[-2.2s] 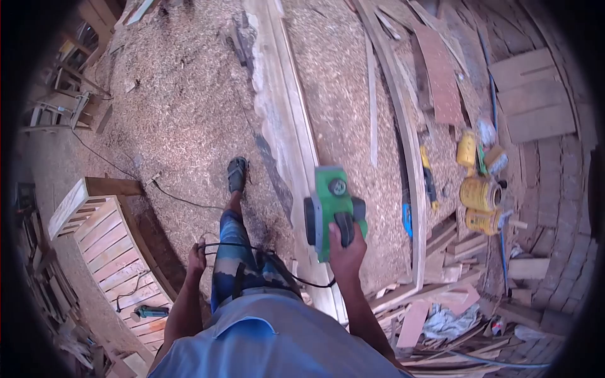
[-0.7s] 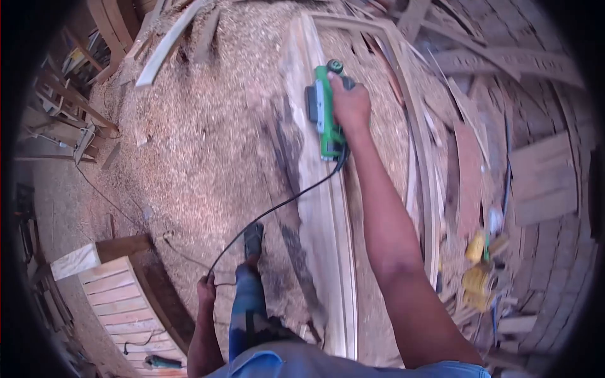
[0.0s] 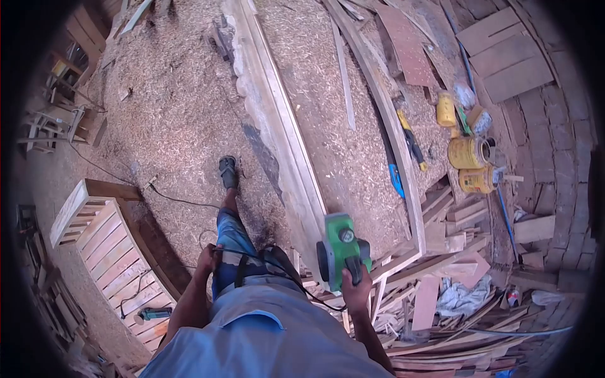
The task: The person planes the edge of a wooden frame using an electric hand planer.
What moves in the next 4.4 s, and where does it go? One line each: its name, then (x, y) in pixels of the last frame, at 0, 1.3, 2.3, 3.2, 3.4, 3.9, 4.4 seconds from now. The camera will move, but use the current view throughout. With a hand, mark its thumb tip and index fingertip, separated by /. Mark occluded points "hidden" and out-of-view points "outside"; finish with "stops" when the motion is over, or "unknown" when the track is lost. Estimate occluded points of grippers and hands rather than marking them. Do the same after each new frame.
green electric hand planer: (342, 251) outside (335, 240) (256, 19) outside outside (270, 59)
black power cord: (269, 264) (222, 53) (259, 256) (238, 147) (237, 115) (210, 44) (231, 155)
left hand: (220, 245)/(217, 253) (181, 111)/(182, 121) (214, 237)/(213, 243) (186, 171)/(189, 179) (176, 132)/(179, 138) (174, 100)/(176, 104) (175, 187)/(179, 195)
right hand: (345, 269)/(351, 269) outside (335, 263)/(344, 256) (254, 6)/(266, 16) outside outside (272, 45)/(283, 50)

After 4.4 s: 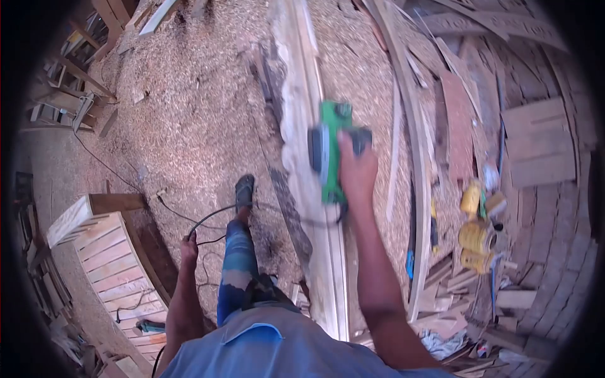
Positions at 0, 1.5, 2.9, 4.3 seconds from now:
green electric hand planer: (335, 151) outside (356, 335) (308, 14)
black power cord: (255, 205) (261, 101) (277, 307) (255, 123)
left hand: (193, 231)/(196, 238) (204, 159)/(206, 171) (244, 292)/(237, 291) (187, 185)/(193, 191)
right hand: (344, 137)/(350, 139) outside (351, 350)/(357, 347) outside/(317, 6)

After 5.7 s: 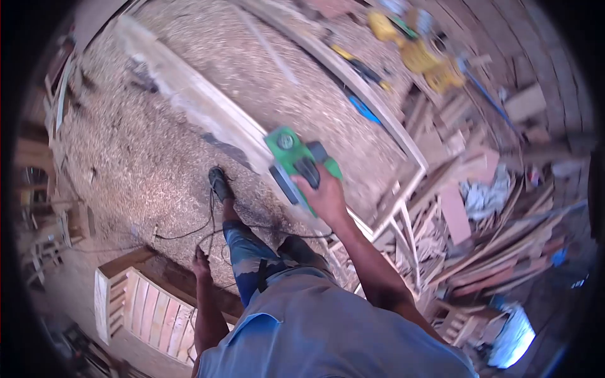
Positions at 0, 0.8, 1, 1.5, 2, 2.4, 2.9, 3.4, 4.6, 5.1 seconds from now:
green electric hand planer: (300, 168) (343, 197) (302, 158) (196, 74) (141, 33) (157, 50) (359, 217) (310, 168) (164, 55) (356, 216)
black power cord: (260, 227) (285, 240) (266, 226) (223, 172) (167, 124) (182, 137) (293, 260) (280, 223) (196, 146) (294, 263)
left hand: (197, 246)/(204, 250) (229, 263)/(231, 267) (222, 264)/(229, 268) (198, 239)/(208, 242) (153, 200)/(166, 203) (173, 219)/(187, 223) (242, 266)/(244, 269) (234, 263)/(239, 264) (191, 233)/(204, 236) (242, 263)/(244, 267)
right hand: (293, 178)/(312, 167) (340, 211)/(351, 205) (298, 169)/(312, 167) (186, 65)/(201, 65) (129, 20)/(145, 19) (141, 35)/(159, 38) (369, 232)/(373, 229) (317, 176)/(323, 176) (150, 37)/(167, 43) (367, 230)/(370, 227)

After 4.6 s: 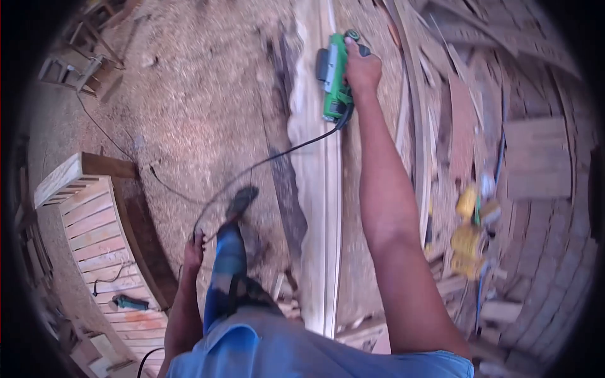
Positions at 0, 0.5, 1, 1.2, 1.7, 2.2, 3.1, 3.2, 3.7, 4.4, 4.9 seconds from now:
green electric hand planer: (337, 76) (338, 329) (349, 256) (350, 183) (335, 17) (332, 63) (355, 180) (354, 132) outside (343, 76) (347, 262)
black power cord: (265, 161) (254, 310) (265, 270) (268, 232) (264, 111) (257, 150) (263, 222) (264, 196) (272, 76) (255, 148) (257, 247)
left hand: (198, 231)/(203, 237) (215, 280)/(212, 282) (204, 268)/(207, 267) (202, 247)/(207, 251) (199, 176)/(206, 187) (196, 213)/(205, 221) (195, 220)/(197, 222) (195, 205)/(197, 210) (199, 113)/(205, 129) (187, 182)/(195, 193) (217, 233)/(216, 238)
right hand: (349, 44)/(351, 68) (337, 343)/(340, 342) (351, 263)/(353, 264) (358, 177)/(359, 182) outside/(350, 11) (342, 33)/(353, 53) (353, 184)/(359, 190) (355, 131)/(361, 139) outside (351, 56)/(355, 70) (341, 284)/(349, 282)

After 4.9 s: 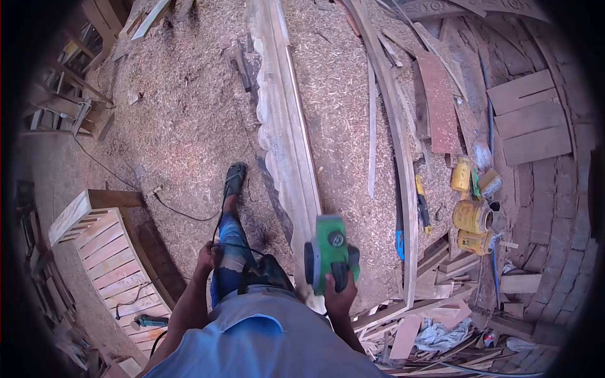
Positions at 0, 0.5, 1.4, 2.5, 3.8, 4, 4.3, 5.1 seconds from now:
green electric hand planer: (331, 253) (301, 84) outside (326, 222) (295, 97) (326, 250) (335, 299) (286, 40)
black power cord: (255, 251) (253, 185) (234, 66) (258, 257) (245, 172) (251, 274) (265, 292) (257, 167)
left hand: (217, 244)/(217, 248) (192, 202)/(197, 212) (189, 127)/(194, 135) (204, 238)/(207, 242) (187, 213)/(193, 220) (200, 245)/(201, 247) (220, 265)/(216, 264) (191, 190)/(197, 200)
right hand: (328, 275)/(336, 273) (301, 77)/(310, 86) outside (326, 239)/(332, 239) (296, 77)/(308, 87) (325, 265)/(335, 257) (333, 317)/(341, 314) (286, 21)/(299, 33)

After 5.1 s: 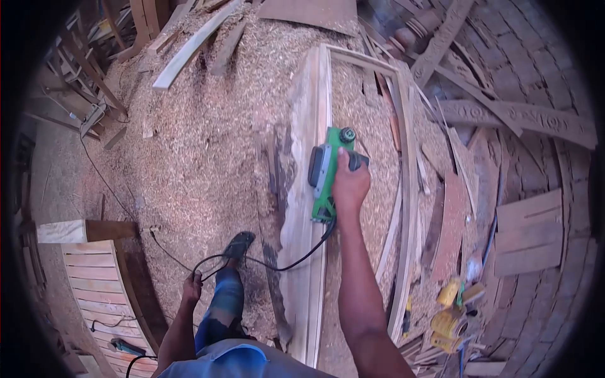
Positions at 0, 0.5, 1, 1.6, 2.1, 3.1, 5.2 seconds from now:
green electric hand planer: (334, 173) (332, 100) (320, 352) (326, 302) (330, 149) (325, 233) (301, 286)
black power cord: (265, 264) (261, 193) (236, 338) (253, 328) (267, 247) (234, 236) (250, 314)
left hand: (197, 272)/(201, 279) (199, 261)/(202, 265) (200, 322)/(198, 323) (198, 316)/(198, 317) (198, 264)/(202, 270) (175, 239)/(173, 240) (191, 265)/(180, 269)
right hand: (341, 151)/(348, 164) (334, 67)/(338, 89) outside/(324, 377) (325, 334)/(330, 333) (337, 119)/(342, 133) (335, 243)/(348, 240) (431, 275)/(427, 277)

